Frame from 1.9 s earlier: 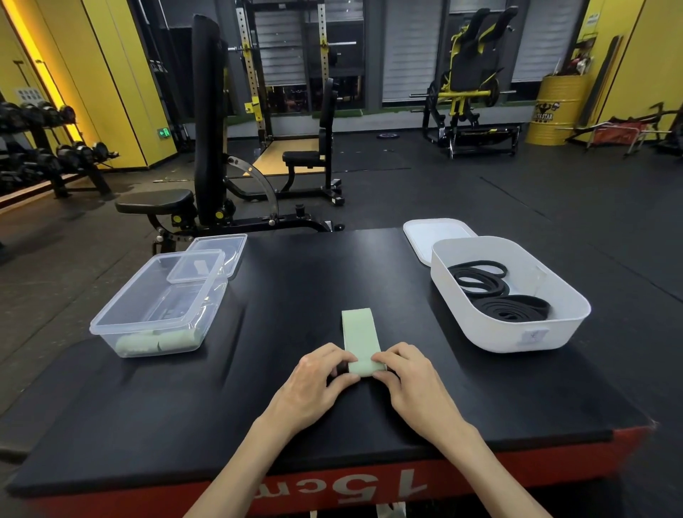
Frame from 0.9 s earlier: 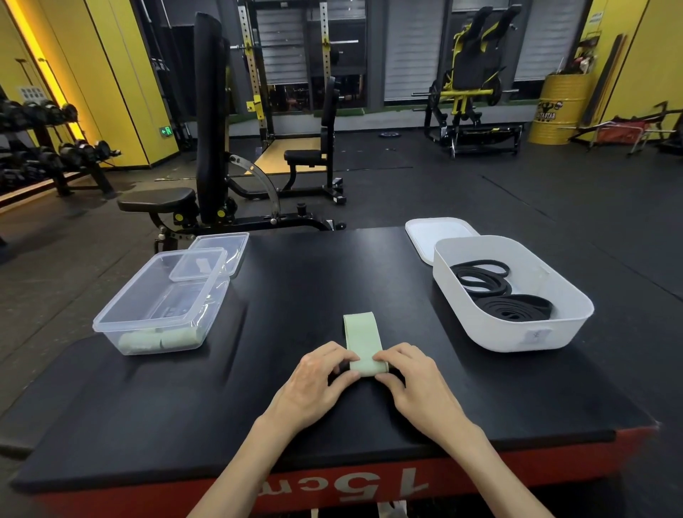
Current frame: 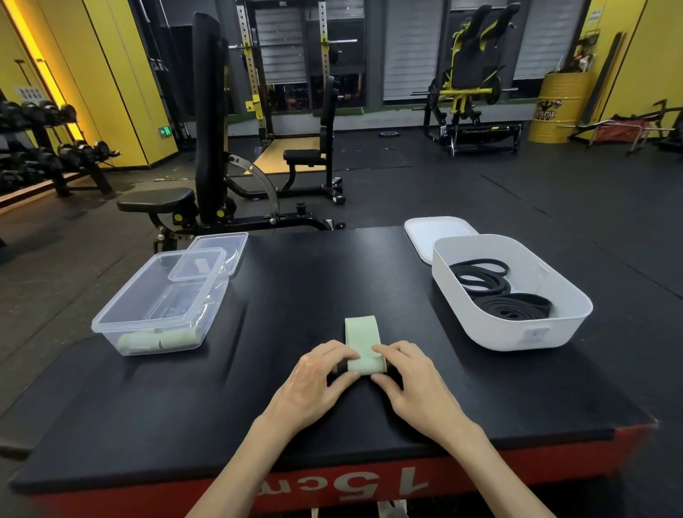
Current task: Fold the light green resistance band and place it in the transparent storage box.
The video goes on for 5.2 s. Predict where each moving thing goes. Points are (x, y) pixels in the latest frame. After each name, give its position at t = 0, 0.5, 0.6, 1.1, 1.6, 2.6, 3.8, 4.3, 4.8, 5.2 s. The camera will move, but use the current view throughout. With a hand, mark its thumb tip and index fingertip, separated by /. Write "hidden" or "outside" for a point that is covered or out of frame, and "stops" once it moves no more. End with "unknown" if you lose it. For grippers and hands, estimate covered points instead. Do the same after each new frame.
light green resistance band: (364, 347) (365, 353) (365, 353) (365, 350) (364, 355) (365, 356) (366, 362) stops

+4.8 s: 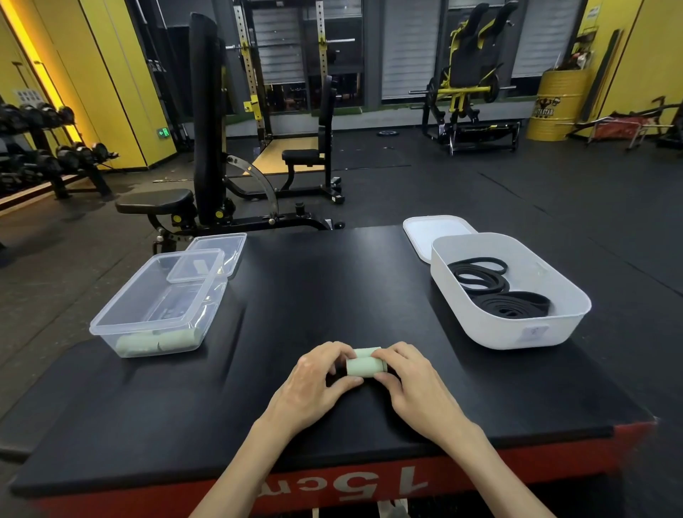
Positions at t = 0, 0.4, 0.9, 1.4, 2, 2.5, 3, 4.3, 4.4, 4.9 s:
light green resistance band: (365, 363) (365, 363) (364, 364) (365, 363) (364, 364) (363, 360) (366, 363) (190, 292) (181, 294) (182, 323)
left hand: (360, 378)/(354, 359) (362, 374)/(356, 357) (362, 370)/(357, 356) (361, 371)/(356, 358) (359, 364)/(357, 356) (354, 356)/(356, 361) (363, 359)/(360, 356) (190, 289)/(198, 283) (179, 292)/(187, 285) (182, 317)/(189, 315)
right hand: (378, 374)/(372, 357) (375, 375)/(370, 355) (378, 370)/(371, 357) (371, 374)/(369, 348) (376, 366)/(370, 355) (375, 358)/(369, 343) (374, 363)/(369, 361) (234, 305)/(246, 306) (231, 307)/(242, 307) (223, 307)/(232, 292)

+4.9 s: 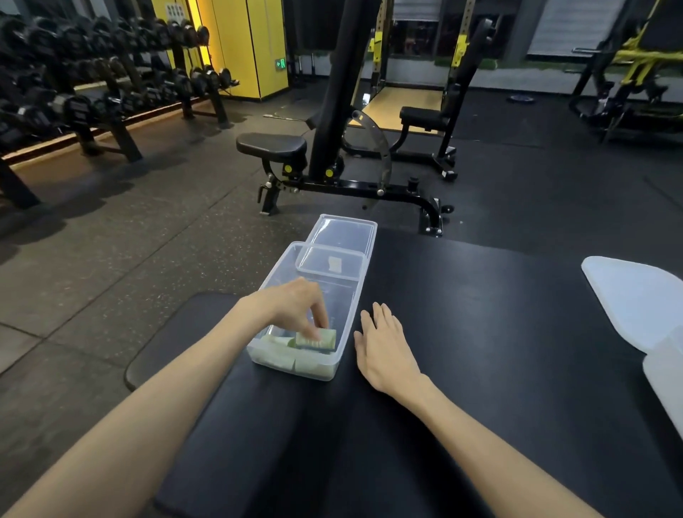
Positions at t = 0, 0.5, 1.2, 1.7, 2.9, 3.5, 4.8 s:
transparent plastic lid: (338, 247) (338, 247) (338, 247) (338, 247) (338, 247) (338, 247) (313, 226)
left hand: (319, 336)/(326, 333) (319, 336)/(326, 330) (318, 342)/(325, 328) (322, 339)/(326, 329) (340, 245)/(343, 249) (322, 231)/(321, 232) (279, 222)/(284, 213)
right hand: (360, 330)/(367, 309) (360, 329)/(365, 306) (360, 328)/(366, 305) (360, 328)/(366, 305) (383, 285)/(378, 285) (377, 246)/(380, 246) (376, 237)/(370, 240)

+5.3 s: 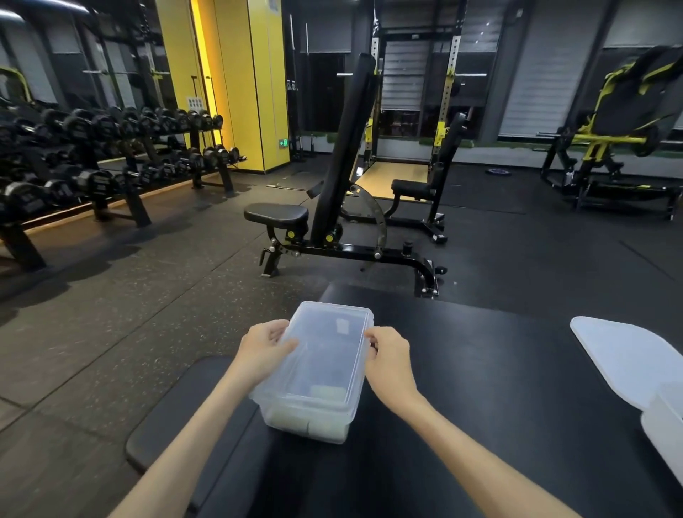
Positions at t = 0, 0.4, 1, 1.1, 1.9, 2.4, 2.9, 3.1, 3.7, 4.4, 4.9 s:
transparent plastic lid: (319, 356) (320, 359) (320, 365) (320, 364) (320, 366) (320, 363) (315, 365) (312, 365) (318, 364) (324, 337) (324, 337)
left hand: (298, 342)/(289, 340) (323, 322)/(314, 317) (327, 327)/(324, 315) (327, 328)/(324, 311) (327, 329)/(320, 316) (342, 318)/(336, 305) (354, 327)/(350, 306) (356, 325)/(351, 306) (321, 339)/(317, 337) (430, 333)/(424, 327) (588, 345)/(574, 343)
right hand: (375, 349)/(360, 348) (345, 332)/(350, 332) (340, 332)/(359, 312) (341, 332)/(360, 313) (349, 331)/(363, 312) (369, 305)/(365, 314) (372, 313)/(367, 318) (370, 312)/(367, 312) (335, 325)/(349, 311) (463, 322)/(464, 325) (629, 361)/(633, 368)

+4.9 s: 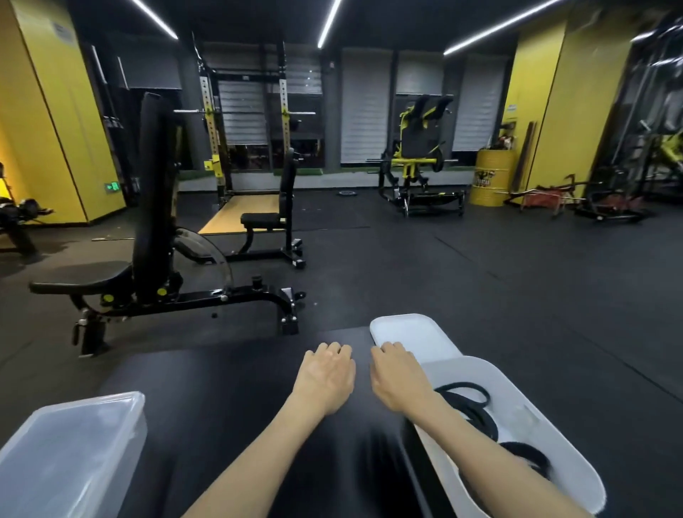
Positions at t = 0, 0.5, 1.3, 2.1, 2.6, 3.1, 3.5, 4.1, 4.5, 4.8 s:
white plastic lid: (416, 340) (407, 350) (412, 343) (451, 354) (475, 401) (474, 419) (471, 420) (472, 427) stops
left hand: (348, 355)/(344, 355) (386, 343)/(372, 351) (382, 349)/(375, 348) (402, 329)/(414, 341) (445, 391)/(428, 363) (470, 426)/(430, 379) (457, 439)/(429, 386) (455, 436)/(421, 392) (463, 412)/(443, 378) (468, 410)/(444, 378)
right hand: (376, 360)/(379, 366) (442, 336)/(440, 335) (468, 337)/(464, 329) (503, 373)/(496, 373) (526, 393)/(533, 408) (531, 415)/(518, 387) (527, 414)/(522, 385) (529, 419)/(527, 409) (486, 402)/(474, 381) (485, 408)/(471, 376)

